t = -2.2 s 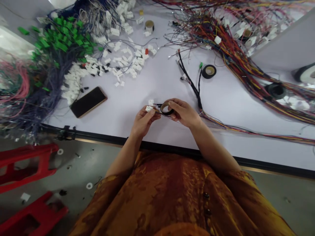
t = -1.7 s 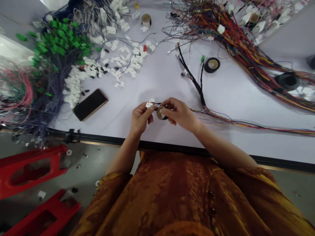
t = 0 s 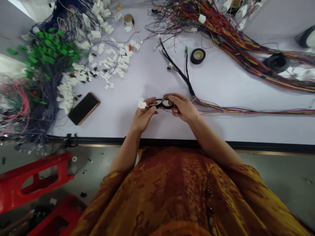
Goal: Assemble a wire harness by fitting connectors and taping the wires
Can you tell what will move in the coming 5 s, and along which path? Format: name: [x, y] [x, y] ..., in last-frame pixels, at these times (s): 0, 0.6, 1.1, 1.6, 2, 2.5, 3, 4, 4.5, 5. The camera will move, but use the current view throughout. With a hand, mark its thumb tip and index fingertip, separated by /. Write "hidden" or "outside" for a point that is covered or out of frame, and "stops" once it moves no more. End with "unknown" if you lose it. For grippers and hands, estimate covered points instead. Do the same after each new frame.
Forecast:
black tape roll, nearly used up: [167, 102] [164, 102] [164, 102] [176, 98] [174, 105] [180, 112] [172, 107] [172, 107] [172, 104] [172, 100]
branched wire harness with connectors: [195, 101] [197, 101] [198, 100] [199, 100] [198, 100] [197, 99] [199, 100] [188, 96] [182, 97] [183, 105]
left hand: [155, 106]/[154, 102] [160, 108]/[160, 110] [159, 105]/[161, 108] [168, 105]/[167, 99] [164, 98]/[167, 101] [162, 96]/[163, 100] [177, 116]/[177, 118] [169, 102]/[171, 102] [172, 110]/[173, 110] unknown
right hand: [167, 95]/[165, 96] [166, 95]/[168, 95] [169, 104]/[171, 101] [179, 94]/[176, 92] [177, 116]/[174, 111] [180, 114]/[177, 106] [174, 105]/[176, 100] [176, 104]/[177, 107] [146, 112]/[149, 110] [147, 106]/[150, 104]

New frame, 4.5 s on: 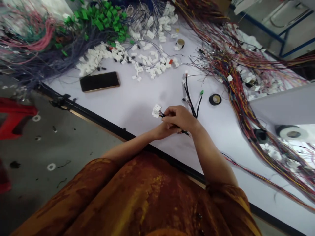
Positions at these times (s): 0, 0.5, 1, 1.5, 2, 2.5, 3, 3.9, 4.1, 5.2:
black tape roll, nearly used up: [185, 124] [187, 122] [189, 119] [196, 136] [183, 136] [189, 129] [204, 136] [203, 144] [211, 139] [200, 134]
branched wire harness with connectors: [197, 125] [195, 131] [199, 133] [205, 136] [200, 135] [199, 132] [206, 139] [211, 141] [208, 138] [203, 136]
right hand: [162, 119]/[165, 119] [166, 115]/[167, 115] [187, 114]/[188, 112] [195, 138]/[194, 128] [184, 140]/[186, 135] [190, 130]/[192, 123] [204, 136]/[202, 128] [194, 143]/[196, 134] [200, 136]/[198, 132] [190, 137]/[189, 130]

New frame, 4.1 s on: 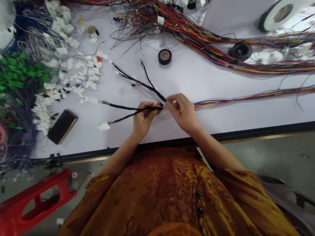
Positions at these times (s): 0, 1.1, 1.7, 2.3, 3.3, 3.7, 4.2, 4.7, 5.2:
black tape roll, nearly used up: [159, 108] [162, 107] [162, 101] [164, 113] [179, 113] [172, 112] [182, 105] [194, 97] [194, 97]
branched wire harness with connectors: [166, 106] [167, 106] [167, 107] [168, 108] [169, 110] [170, 111] [167, 107] [166, 111] [168, 112]
left hand: [158, 109]/[155, 108] [162, 114]/[163, 113] [161, 116]/[162, 116] [165, 104]/[162, 105] [166, 110]/[164, 111] [169, 112]/[165, 112] [166, 107]/[162, 110] [151, 121]/[153, 126] [154, 107]/[155, 107]
right hand: [164, 108]/[162, 105] [162, 114]/[158, 109] [162, 100]/[158, 99] [168, 119]/[166, 109] [181, 109]/[174, 110] [172, 113]/[171, 111] [160, 136]/[156, 137] [167, 121]/[167, 121] [165, 115]/[166, 119]

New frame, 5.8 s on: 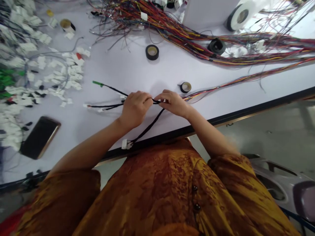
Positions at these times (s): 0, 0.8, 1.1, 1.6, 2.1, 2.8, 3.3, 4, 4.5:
black tape roll, nearly used up: [186, 87] [186, 87] [186, 87] [186, 87] [186, 87] [167, 93] [170, 95] hidden hidden
branched wire harness with connectors: [165, 104] [165, 107] [164, 107] [173, 102] [174, 102] [168, 97] [166, 93] [169, 97] [166, 103]
left hand: [149, 103]/[151, 105] [150, 115]/[149, 119] [151, 119]/[149, 118] [167, 99]/[167, 99] [171, 88]/[166, 93] [162, 87]/[159, 90] [164, 77]/[157, 82] [167, 85]/[166, 89] [160, 107]/[166, 108]
right hand: [161, 104]/[155, 102] [159, 103]/[159, 104] [158, 103]/[159, 103] [167, 89]/[172, 94] [186, 86]/[189, 85] [167, 86]/[170, 87] [168, 84]/[172, 90] [173, 88]/[169, 87] [152, 96]/[152, 94]

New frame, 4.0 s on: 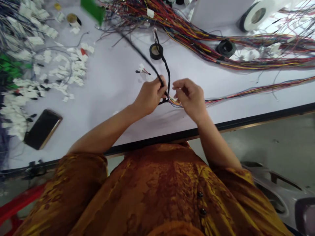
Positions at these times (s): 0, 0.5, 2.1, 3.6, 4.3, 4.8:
branched wire harness with connectors: [169, 100] [166, 105] [165, 107] [182, 114] [167, 129] [171, 128]
left hand: [167, 88]/[166, 91] [159, 108]/[166, 110] [165, 99]/[158, 99] [122, 63]/[122, 46] [182, 133]/[176, 134] [181, 130]/[176, 127]
right hand: [173, 91]/[169, 90] [153, 96]/[153, 95] unknown

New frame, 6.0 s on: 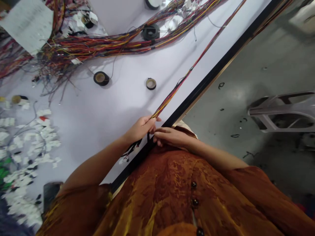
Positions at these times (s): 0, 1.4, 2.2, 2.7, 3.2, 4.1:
black tape roll, nearly used up: [151, 84] [151, 84] [151, 84] [154, 95] [144, 106] [144, 106]
branched wire harness with connectors: [148, 125] [153, 127] [144, 127] [142, 126] stops
left hand: [158, 117]/[162, 121] [160, 120]/[164, 121] [148, 122]/[152, 125] [146, 120]/[148, 125] [146, 121]/[148, 125] [144, 119]/[145, 123]
right hand: [154, 128]/[154, 135] [152, 130]/[156, 145] [156, 111]/[154, 111] [156, 100]/[154, 99] [156, 114]/[155, 113] [151, 112]/[145, 110]

